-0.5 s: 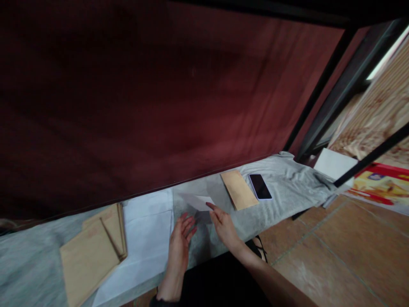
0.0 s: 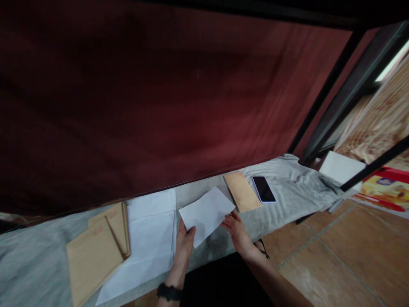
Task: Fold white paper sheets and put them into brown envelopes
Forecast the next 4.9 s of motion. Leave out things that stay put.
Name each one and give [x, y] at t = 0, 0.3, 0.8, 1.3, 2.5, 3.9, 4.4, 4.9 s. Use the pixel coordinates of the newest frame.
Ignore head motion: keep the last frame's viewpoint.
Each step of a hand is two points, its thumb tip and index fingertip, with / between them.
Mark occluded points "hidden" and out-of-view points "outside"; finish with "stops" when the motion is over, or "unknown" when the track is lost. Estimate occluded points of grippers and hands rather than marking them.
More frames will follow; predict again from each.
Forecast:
left hand: [195, 227]/[190, 214] [194, 226]/[190, 210] [191, 220]/[185, 206] [210, 231]/[205, 217] [208, 231]/[206, 215] [214, 234]/[217, 220] stops
right hand: [227, 216]/[224, 206] [230, 220]/[230, 205] [215, 228]/[215, 213] [217, 225]/[214, 212] [217, 226]/[214, 213] [219, 226]/[215, 213] [222, 229]/[222, 213] [224, 229]/[224, 213]

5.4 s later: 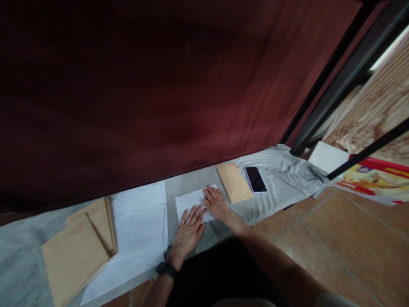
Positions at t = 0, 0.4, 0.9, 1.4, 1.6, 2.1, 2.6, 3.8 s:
folded white paper sheet: [198, 206] [198, 205] [198, 206] [198, 207] [199, 207] [200, 194] [201, 208] [200, 206]
left hand: [204, 225]/[207, 212] [204, 226]/[206, 211] [196, 225]/[187, 212] [183, 220]/[176, 212] [184, 221]/[179, 214] [184, 216]/[185, 212] unknown
right hand: [205, 200]/[205, 190] [206, 211]/[205, 199] [211, 216]/[214, 201] [212, 215]/[213, 201] [211, 220]/[209, 205] [211, 199]/[204, 194] [223, 206]/[222, 194] [212, 219]/[207, 206]

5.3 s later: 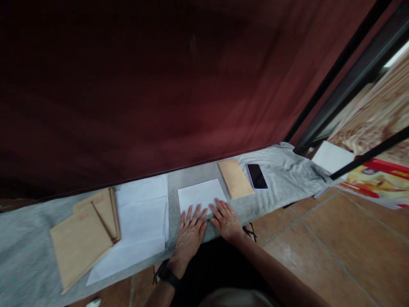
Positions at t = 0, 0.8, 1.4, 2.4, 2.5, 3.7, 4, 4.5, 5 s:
left hand: [203, 225]/[208, 211] [200, 230]/[201, 214] [201, 230]/[200, 215] [201, 230]/[201, 214] [200, 230]/[201, 215] [203, 198]/[203, 188] [203, 201]/[203, 190] [204, 200]/[204, 189] [205, 209]/[206, 197]
right hand: [213, 220]/[211, 206] [206, 225]/[203, 212] [202, 217]/[201, 204] [201, 200]/[200, 190] [201, 197]/[201, 187] [210, 223]/[204, 214] stops

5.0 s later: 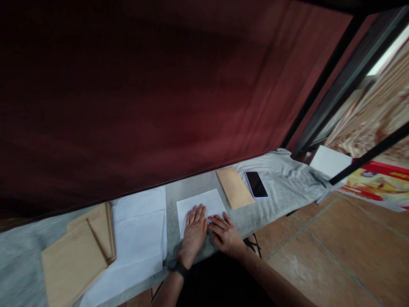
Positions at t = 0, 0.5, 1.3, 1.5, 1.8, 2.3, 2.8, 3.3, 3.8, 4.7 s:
folded white paper sheet: [201, 211] [200, 212] [203, 211] [203, 211] [203, 211] [203, 211] [201, 210] [200, 211] [200, 209] [197, 227]
left hand: [204, 221]/[205, 208] [208, 236]/[209, 221] [201, 245]/[189, 227] [202, 244]/[189, 226] [201, 245]/[197, 225] [202, 244]/[197, 225] [200, 244]/[191, 227] [198, 244]/[189, 227] [198, 244]/[189, 227] [182, 249]/[177, 236]
right hand: [213, 236]/[206, 228] [216, 232]/[208, 224] [222, 235]/[223, 216] [220, 234]/[221, 216] [216, 237]/[213, 222] [210, 238]/[206, 223] [218, 234]/[219, 218] [223, 215]/[223, 210] [218, 211]/[222, 214] [217, 239]/[214, 240]

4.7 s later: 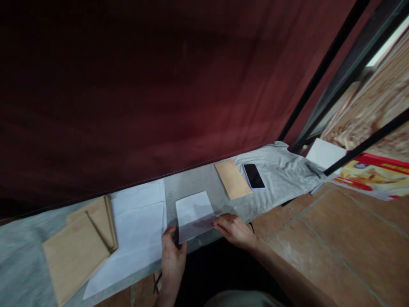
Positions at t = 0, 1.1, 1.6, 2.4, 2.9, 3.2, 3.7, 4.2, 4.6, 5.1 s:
folded white paper sheet: [196, 217] [202, 208] stops
left hand: [182, 238]/[177, 225] [187, 217]/[182, 208] [187, 218]/[188, 213] [200, 218]/[202, 202] [193, 215]/[187, 203] [202, 218]/[197, 203] [208, 227]/[209, 210] [198, 230]/[194, 213] [197, 231]/[196, 215] [202, 224]/[199, 208]
right hand: [215, 227]/[212, 228] [216, 207]/[216, 193] [215, 207]/[214, 195] [202, 217]/[202, 202] [212, 214]/[213, 199] [214, 214]/[215, 200] [203, 222]/[202, 207] [212, 220]/[212, 204] [199, 214]/[200, 200] [209, 211]/[211, 196]

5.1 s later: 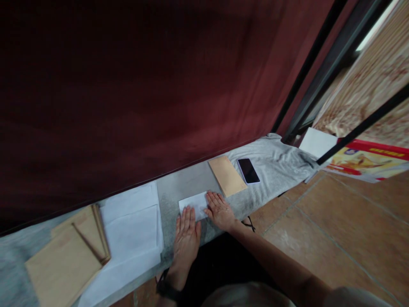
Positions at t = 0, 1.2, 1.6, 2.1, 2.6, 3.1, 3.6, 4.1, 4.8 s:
folded white paper sheet: [195, 208] [196, 207] [196, 207] [196, 208] [190, 197] [199, 204] stops
left hand: [198, 224]/[195, 209] [190, 215]/[181, 204] [192, 216]/[185, 204] [205, 220]/[199, 208] [185, 204]/[191, 201] [186, 215]/[181, 208] [186, 218]/[185, 212] [208, 219]/[201, 205] [198, 214]/[194, 201]
right hand: [205, 211]/[206, 195] [197, 223]/[196, 209] [211, 214]/[211, 201] [211, 201]/[207, 202] [209, 197]/[209, 190] [214, 201]/[212, 190] [202, 218]/[199, 206] [204, 221]/[200, 206] [205, 212]/[202, 200]

